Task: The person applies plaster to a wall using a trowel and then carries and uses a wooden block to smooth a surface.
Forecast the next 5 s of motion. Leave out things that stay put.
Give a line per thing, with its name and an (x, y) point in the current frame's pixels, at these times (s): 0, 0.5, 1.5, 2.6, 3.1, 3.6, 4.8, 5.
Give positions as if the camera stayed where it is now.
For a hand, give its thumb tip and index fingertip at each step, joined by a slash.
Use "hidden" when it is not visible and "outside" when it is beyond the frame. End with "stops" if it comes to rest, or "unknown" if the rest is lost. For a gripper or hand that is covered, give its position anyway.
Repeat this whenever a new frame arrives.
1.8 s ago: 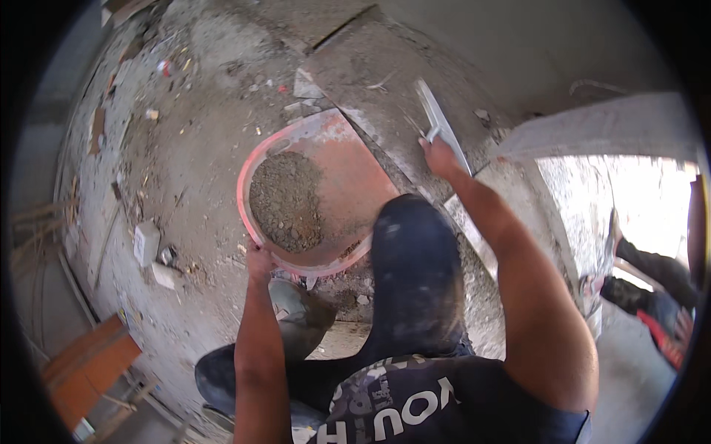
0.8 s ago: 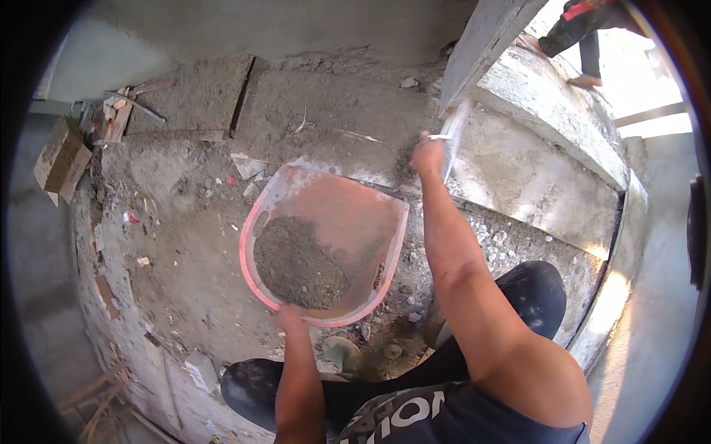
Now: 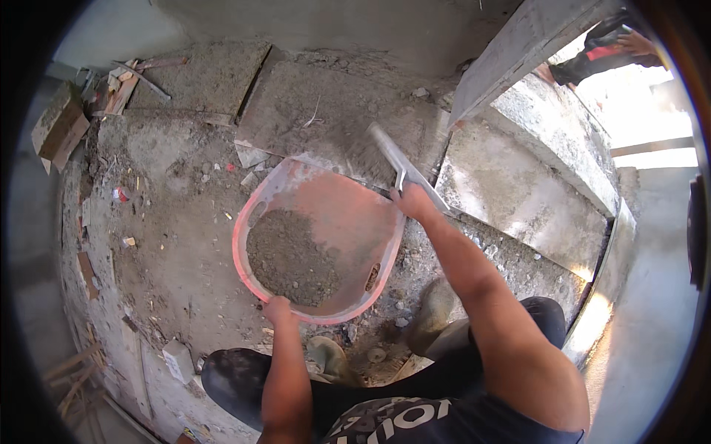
pink plastic scoop: (318, 241) (318, 244) (317, 243) (316, 244) (314, 248) (313, 248) (285, 275) (267, 282)
metal plastering trowel: (409, 168) (401, 156) (379, 89) (287, 87) (327, 183) (348, 193) (351, 199) (304, 189)
left hand: (279, 297)/(272, 293) (280, 300)/(275, 297) (271, 293)/(277, 293) (273, 296)/(279, 304) (271, 295)/(275, 298) (272, 294)/(280, 297) (245, 316)/(242, 311) (235, 322)/(231, 319)
right hand: (392, 187)/(403, 190) (383, 166)/(398, 170) (367, 104)/(377, 108) (291, 99)/(307, 93) (338, 182)/(349, 176) (348, 204)/(360, 201) (346, 240)/(365, 238) (309, 232)/(327, 224)

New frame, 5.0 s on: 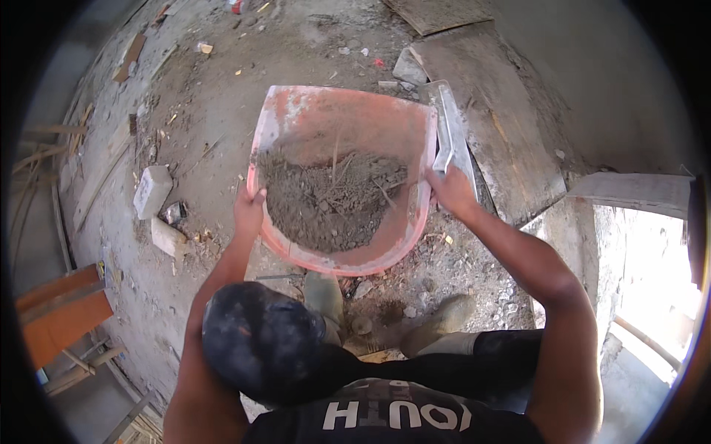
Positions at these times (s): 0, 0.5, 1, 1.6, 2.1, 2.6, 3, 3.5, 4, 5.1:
pink plastic scoop: (342, 180) (350, 176) (350, 176) (350, 176) (350, 176) (350, 176) (350, 176) (351, 165) (280, 49) (285, 2)
metal plastering trowel: (451, 135) (459, 179) (457, 140) (487, 177) (494, 178) (479, 180) (480, 197) (450, 198) (385, 55) (411, 103)
thin wood splinter: (336, 159) (343, 165) (355, 159) hidden hidden hidden hidden hidden hidden hidden
left hand: (262, 191)/(259, 186) (359, 184)/(354, 143) (394, 196)/(388, 194) (366, 233)/(355, 224) (309, 223)/(300, 208) (390, 208)/(383, 203) (234, 119)/(225, 119) (299, 232)/(306, 231) (239, 95)/(239, 92) (235, 302)/(265, 277)
right hand: (426, 171)/(438, 179) (440, 182)/(446, 191) (450, 175)/(450, 175) (477, 197)/(479, 198) (484, 192)/(486, 195) (469, 203)/(473, 206) (468, 229)/(475, 231) (418, 212)/(421, 211) (361, 95)/(384, 96) (443, 137)/(375, 117)

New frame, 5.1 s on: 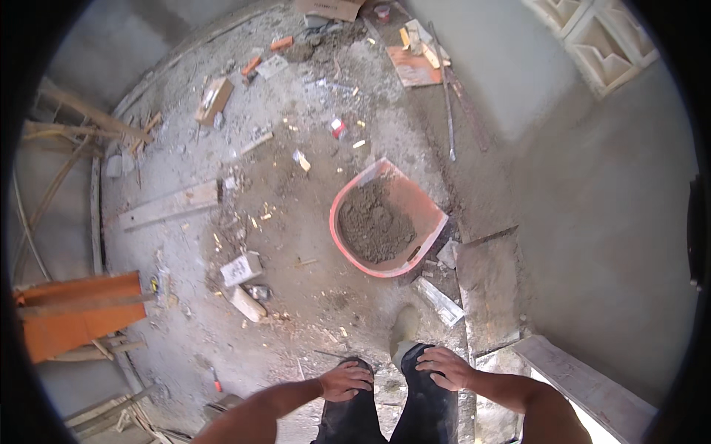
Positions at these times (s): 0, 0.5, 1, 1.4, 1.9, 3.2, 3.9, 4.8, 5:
large printed cardboard box: (331, 9) (331, 9) (331, 9) (331, 9) (331, 9) (342, 8) outside outside outside
left hand: (355, 392)/(369, 386) (241, 365)/(260, 377) (195, 266)/(210, 279) (189, 182)/(202, 190) (254, 79)/(263, 93) outside outside unknown
right hand: (432, 376)/(420, 368) (383, 368)/(397, 355) (291, 222)/(326, 239) (324, 114)/(341, 146) (403, 57)/(404, 80) outside outside outside outside

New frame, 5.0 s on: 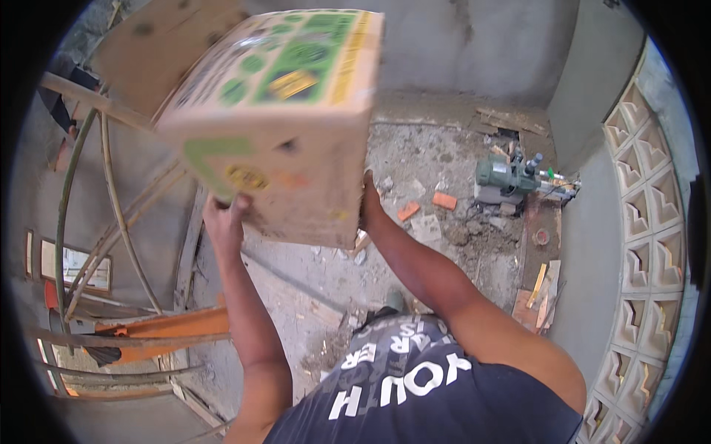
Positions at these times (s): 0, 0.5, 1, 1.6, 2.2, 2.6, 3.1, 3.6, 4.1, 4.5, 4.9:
large printed cardboard box: (278, 124) (308, 160) (334, 150) (359, 164) (352, 233) (397, 234) (439, 257) (472, 290) (470, 303) (489, 342) (500, 380)
flat wooden block: (544, 288) (544, 288) (544, 288) (544, 288) (544, 288) (542, 286) (525, 324) (457, 348) (442, 401) (473, 418) (461, 435)
left hand: (243, 195)/(227, 176) (275, 209)/(285, 197) (290, 169)/(302, 167) (294, 282)/(307, 232) (342, 226)/(337, 227) (381, 224)/(372, 225) (430, 219)/(431, 225) (457, 251)/(463, 262) (483, 249)/(484, 265) (512, 295)/(510, 314) (534, 346)/(528, 362)
right hand: (366, 172)/(340, 177) (369, 203)/(347, 203) (394, 209)/(382, 218) (402, 218)/(375, 220) (477, 339)/(483, 338) (534, 302)/(541, 304) (514, 333)/(520, 335) (422, 369)/(440, 372) (419, 391)/(424, 402) (439, 419)/(447, 422) (416, 443)/outside

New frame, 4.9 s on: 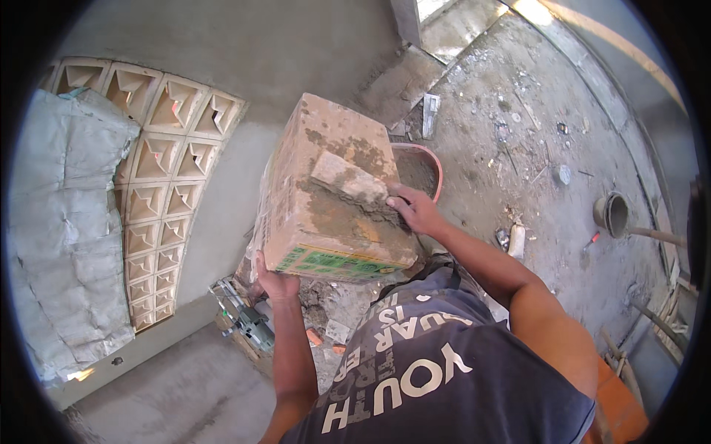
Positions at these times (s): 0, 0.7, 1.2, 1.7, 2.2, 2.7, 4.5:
large printed cardboard box: (333, 191) (301, 161) (296, 161) (287, 156) (282, 164) (229, 197) (275, 234)
flat wooden block: (353, 184) (324, 90) (374, 139) (375, 131) (380, 148) (375, 101) hidden
left hand: (258, 253)/(273, 234) (227, 243)/(240, 221) (219, 241)/(232, 217) (209, 244)/(221, 220) (206, 243)/(217, 218) (209, 281)/(208, 261) (255, 341)/(246, 301)
right hand: (391, 201)/(386, 184) (353, 115)/(348, 100) (403, 152)/(391, 138) (395, 139)/(378, 122) (400, 154)/(382, 141) (375, 145)/(382, 125) (416, 215)/(404, 207)

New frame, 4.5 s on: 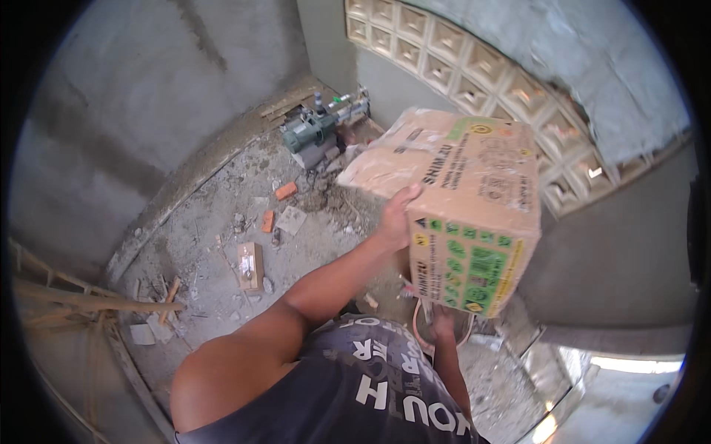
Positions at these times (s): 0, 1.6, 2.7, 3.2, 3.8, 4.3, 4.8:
large printed cardboard box: (461, 205) (317, 104) (326, 110) (346, 133) stops
metal crowbar: hidden (452, 177) (452, 177) (453, 174) (437, 168) (431, 155) (402, 190)
bunch of wood scraps: hidden (433, 164) (433, 164) (433, 164) (433, 162) (433, 171) (444, 181)
left hand: (416, 185)/(440, 184) (255, 112)/(266, 117) (309, 114)/(298, 110) (314, 179)/(315, 179) (419, 155)/(426, 149) (425, 166)/(433, 165) (433, 178)/(446, 172)
right hand: (431, 307)/(437, 299) (350, 68)/(365, 69) (350, 123)/(364, 119) (441, 188)/(451, 188) (448, 186)/(451, 183) (421, 174)/(423, 171) (386, 196)/(391, 197)

